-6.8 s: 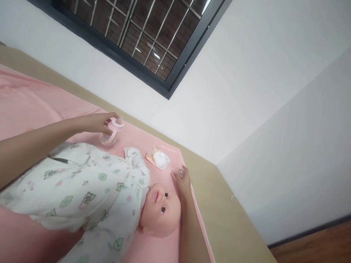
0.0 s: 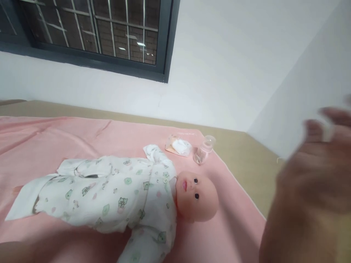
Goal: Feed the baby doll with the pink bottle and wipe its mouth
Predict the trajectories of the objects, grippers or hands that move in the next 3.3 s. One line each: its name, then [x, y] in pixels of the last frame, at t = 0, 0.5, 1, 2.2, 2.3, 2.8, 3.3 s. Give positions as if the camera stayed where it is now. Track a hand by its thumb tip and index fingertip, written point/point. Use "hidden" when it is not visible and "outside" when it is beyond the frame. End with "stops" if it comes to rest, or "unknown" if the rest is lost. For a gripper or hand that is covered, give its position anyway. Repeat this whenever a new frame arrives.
pink baby bottle: [203, 152] [201, 154] [205, 146] [135, 129] [127, 136] [123, 142] [123, 143]
clear bottle cap: [209, 142] [209, 142] [216, 136] [214, 137] [208, 148] [202, 156] [201, 155]

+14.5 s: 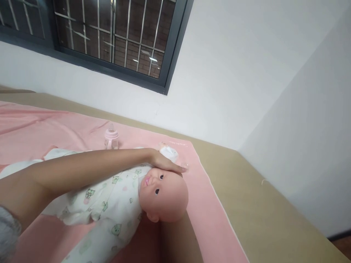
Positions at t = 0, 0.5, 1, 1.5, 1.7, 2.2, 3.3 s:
white wipe: [168, 152] [168, 152] [168, 152] [168, 152] [169, 152] [167, 148] [133, 164]

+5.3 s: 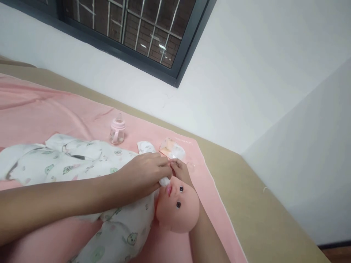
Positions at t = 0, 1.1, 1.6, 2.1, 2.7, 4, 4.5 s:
left hand: [156, 174]/[162, 183] [152, 185]/[167, 195] [154, 185]/[168, 192] [155, 182]/[170, 189] [156, 187]/[159, 198] [153, 177]/[165, 185] [158, 177]/[167, 185]

